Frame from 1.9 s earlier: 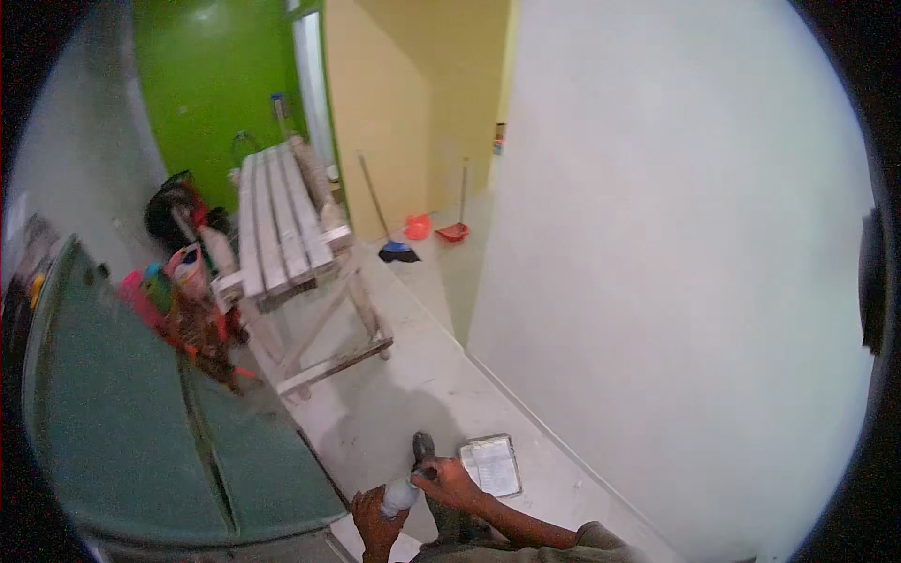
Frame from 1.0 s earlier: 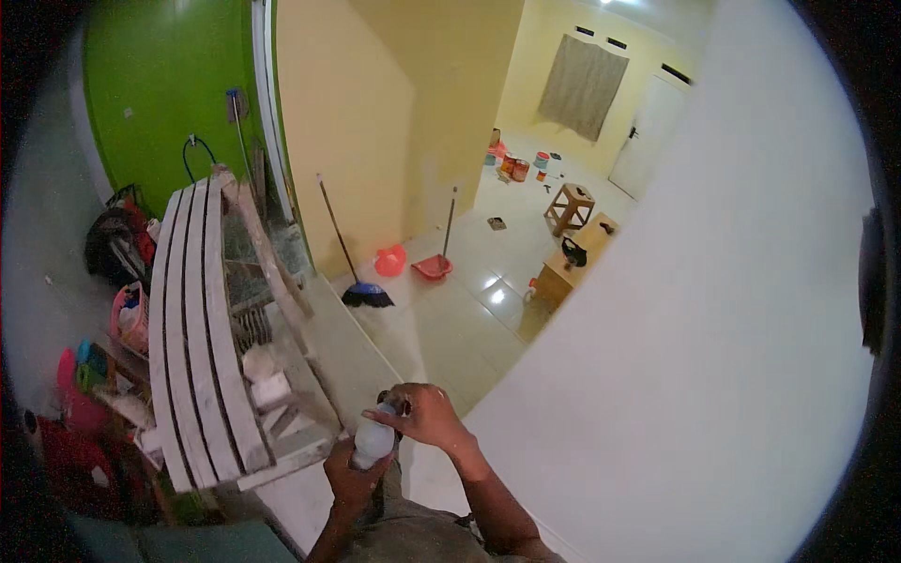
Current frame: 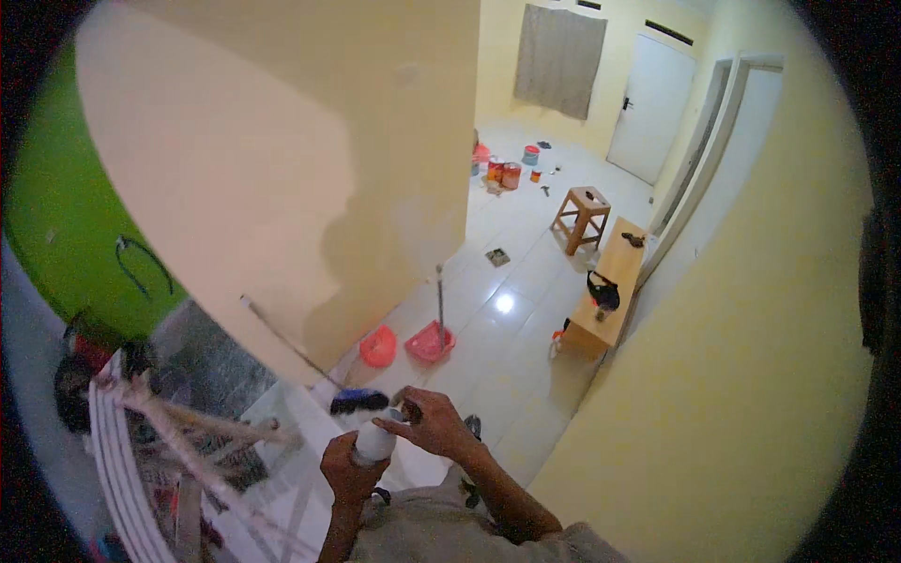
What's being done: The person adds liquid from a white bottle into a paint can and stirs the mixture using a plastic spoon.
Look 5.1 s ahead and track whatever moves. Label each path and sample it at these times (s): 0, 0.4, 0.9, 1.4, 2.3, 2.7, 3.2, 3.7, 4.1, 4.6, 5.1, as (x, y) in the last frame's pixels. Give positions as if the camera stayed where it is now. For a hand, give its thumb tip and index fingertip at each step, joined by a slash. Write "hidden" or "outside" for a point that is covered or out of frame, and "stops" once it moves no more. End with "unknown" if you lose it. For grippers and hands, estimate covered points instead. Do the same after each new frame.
white plastic bottle: (374, 441) (488, 313) (513, 231) (544, 183) (527, 137) (504, 132) (495, 155) (489, 164) (486, 157) stops
small bottle cap: (397, 415) (513, 293) (529, 214) (556, 165) (550, 127) (540, 140) (535, 177) hidden hidden hidden hidden
left hand: (386, 452)/(360, 433) (487, 328)/(478, 304) (513, 237)/(506, 224) (543, 189)/(541, 178) (531, 141)/(521, 134) (508, 134)/(500, 130) (498, 158)/(491, 152) (491, 166)/(486, 160) (488, 160)/(483, 153) stops
right hand: (376, 420)/(395, 405) (505, 285)/(518, 293) (522, 211)/(531, 212) (556, 168)/(555, 161) (549, 127)/(548, 127) (539, 141)/(539, 140) (530, 177)/(534, 177) (526, 195)/(527, 192) (518, 170)/(521, 166) (491, 167)/(490, 158) (490, 168)/(489, 159)

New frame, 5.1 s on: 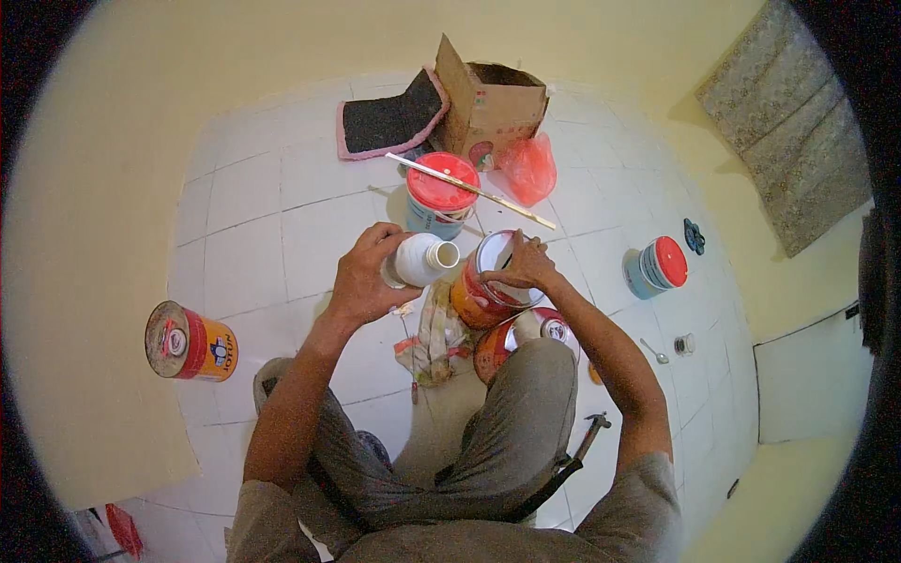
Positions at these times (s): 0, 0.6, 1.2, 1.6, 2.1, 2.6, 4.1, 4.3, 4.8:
white plastic bottle: (420, 260) (419, 258) (419, 259) (412, 264) (411, 269) (411, 270) (437, 283) stops
round Jotun paint can lid: (508, 267) (513, 264) (538, 255) (600, 267) (637, 358) (608, 346) (636, 357) stops
left hand: (413, 287)/(410, 235) (412, 285)/(410, 235) (413, 289)/(408, 239) (410, 290)/(405, 245) (411, 289)/(410, 251) (414, 292)/(412, 252) (429, 308)/(436, 256) (433, 304)/(439, 255) (425, 300)/(427, 255)
right hand: (476, 279)/(518, 226) (486, 271)/(516, 228) (522, 255)/(536, 216) (638, 265)/(603, 236) (650, 371)/(643, 345) (615, 361)/(610, 342) (633, 410)/(616, 407) (630, 375)/(635, 373) (494, 283)/(485, 275)

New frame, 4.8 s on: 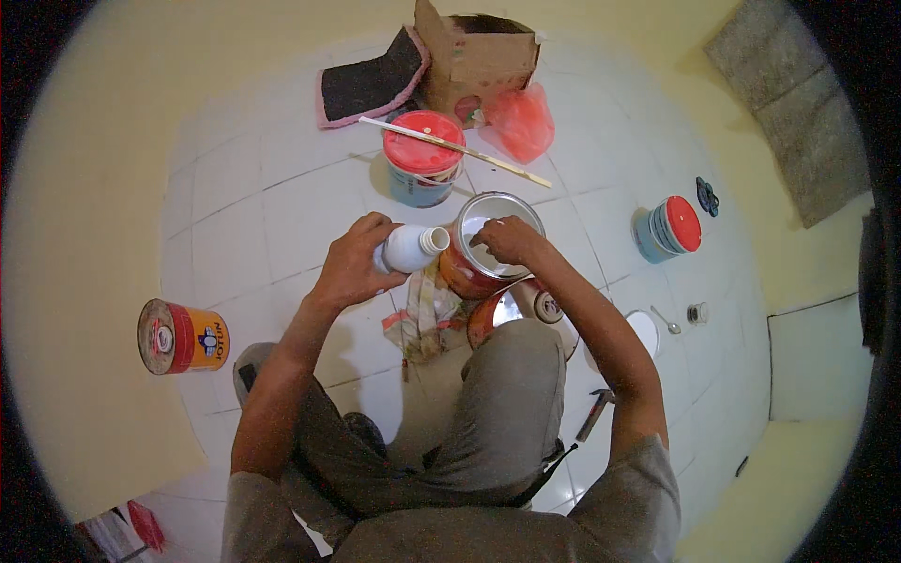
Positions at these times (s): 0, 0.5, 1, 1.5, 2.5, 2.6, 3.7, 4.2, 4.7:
white plastic bottle: (410, 249) (411, 246) (409, 245) (409, 246) (406, 243) (405, 242) (398, 242) (401, 241) (429, 229)
white plastic scoop spoon: (476, 245) (493, 246) (497, 246) (484, 247) (479, 236) (478, 236) (476, 236) (483, 236) (495, 224)
left hand: (399, 277)/(398, 227) (401, 271)/(402, 226) (399, 274)/(397, 222) (398, 271)/(397, 224) (393, 268)/(393, 220) (393, 268)/(392, 219) (391, 268)/(389, 221) (399, 264)/(389, 223) (423, 253)/(419, 209)
right hand: (485, 250)/(475, 241) (497, 249)/(495, 241) (496, 241)/(494, 235) (487, 256)/(489, 240) (487, 246)/(485, 240) (488, 246)/(485, 240) (473, 234)/(478, 232) (484, 234)/(485, 230) (524, 221)/(527, 214)

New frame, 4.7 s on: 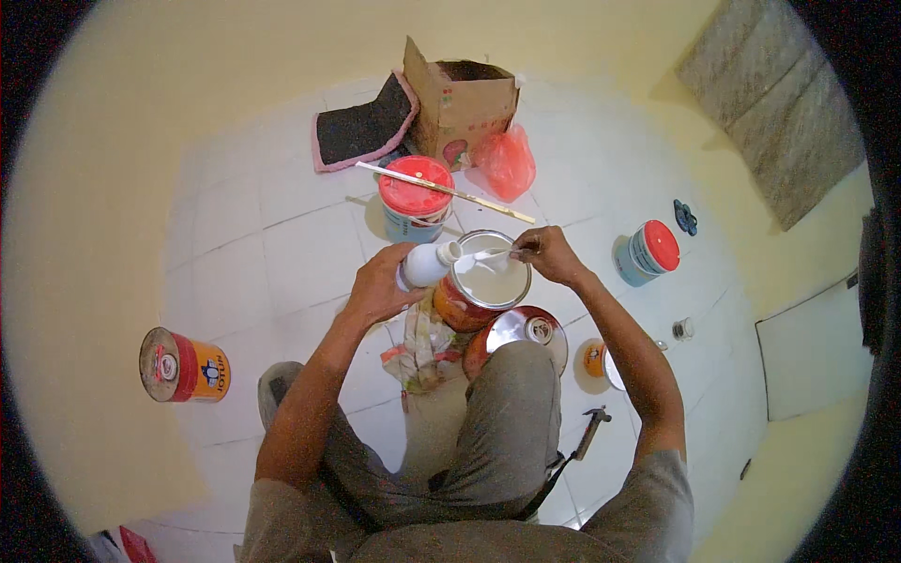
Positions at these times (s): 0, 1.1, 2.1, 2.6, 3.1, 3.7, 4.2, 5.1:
white plastic bottle: (427, 265) (415, 253) (462, 270) (475, 269) (475, 271) (478, 270) stops
white plastic scoop spoon: (486, 259) (473, 257) (536, 240) (542, 242) (537, 243) (540, 242) (539, 243) (533, 240)
left hand: (422, 287)/(417, 247) (407, 278)/(396, 236) (453, 298)/(447, 248) (463, 301)/(458, 250) (466, 298)/(460, 250) (468, 297)/(462, 249) (469, 300)/(466, 250) (474, 301)/(469, 248)
right hand: (513, 254)/(515, 249) (491, 255)/(491, 254) (562, 227)/(565, 223) (562, 226)/(564, 219) (561, 224)/(557, 218) (571, 227)/(554, 217) (566, 230)/(545, 218) (557, 225)/(542, 217)

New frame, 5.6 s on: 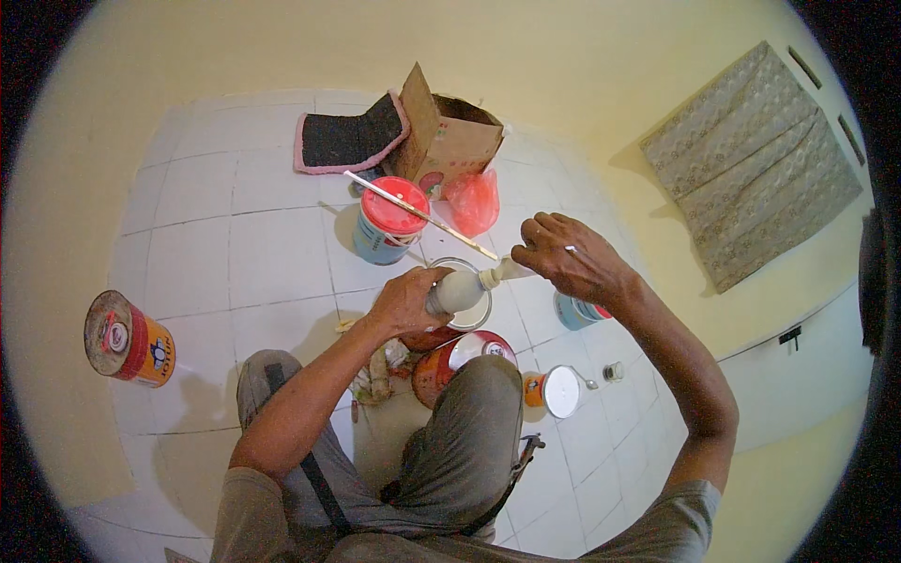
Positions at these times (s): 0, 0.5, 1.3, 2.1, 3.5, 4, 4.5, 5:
white plastic bottle: (459, 291) (466, 293) (471, 290) (471, 286) (427, 276) (402, 259) stops
white plastic scoop spoon: (514, 267) (516, 264) (518, 260) (519, 257) (482, 272) (449, 291) (440, 298) (436, 300)
left hand: (448, 318)/(447, 271) (459, 322)/(454, 272) (465, 318)/(459, 273) (462, 316)/(459, 268) (421, 300)/(416, 258) (403, 287)/(393, 243) stops
right hand: (530, 259)/(529, 253) (535, 257)/(534, 248) (536, 249)/(541, 242) (536, 248)/(541, 241) (500, 265)/(488, 259) (447, 292)/(446, 291) (440, 304)/(439, 297) (433, 304)/(435, 300)

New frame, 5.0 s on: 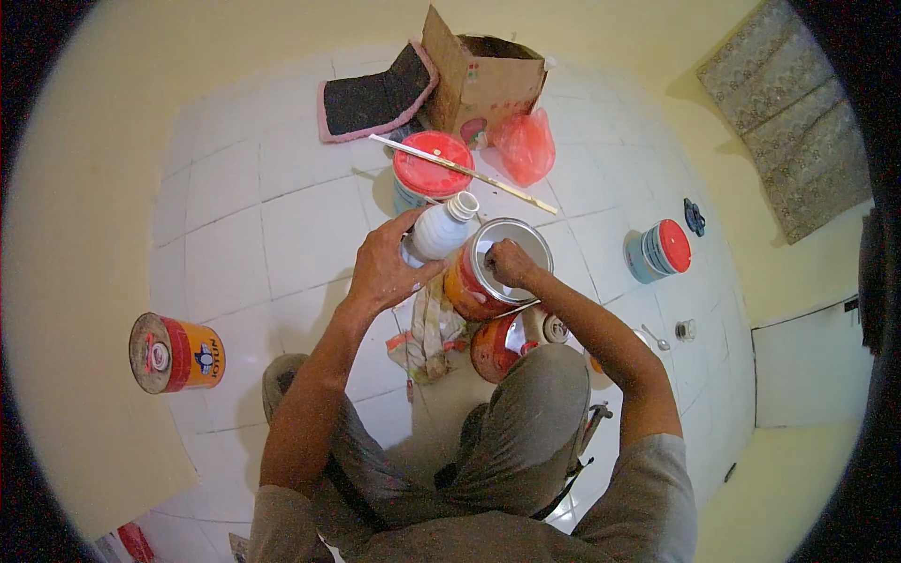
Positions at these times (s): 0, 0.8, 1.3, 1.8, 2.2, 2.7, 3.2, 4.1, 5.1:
white plastic bottle: (439, 231) (442, 231) (446, 235) (445, 232) (438, 234) (449, 237) (479, 252) (504, 256) (507, 255)
white plastic scoop spoon: (491, 262) (501, 261) (509, 250) (500, 251) (490, 236) (529, 217) (579, 224) stops
left hand: (442, 263)/(425, 209) (442, 263)/(425, 210) (449, 265)/(435, 215) (445, 265)/(426, 212) (439, 264)/(424, 214) (451, 271)/(433, 216) (474, 282)/(467, 230) (496, 288)/(490, 233) (499, 289)/(494, 230)
right hand: (489, 267)/(491, 261) (491, 257)/(491, 253) (525, 250)/(524, 245) (515, 251)/(513, 246) (504, 241)/(503, 236) (546, 223)/(543, 218) (606, 214)/(599, 210) (607, 212)/(599, 203) (620, 206)/(598, 198)

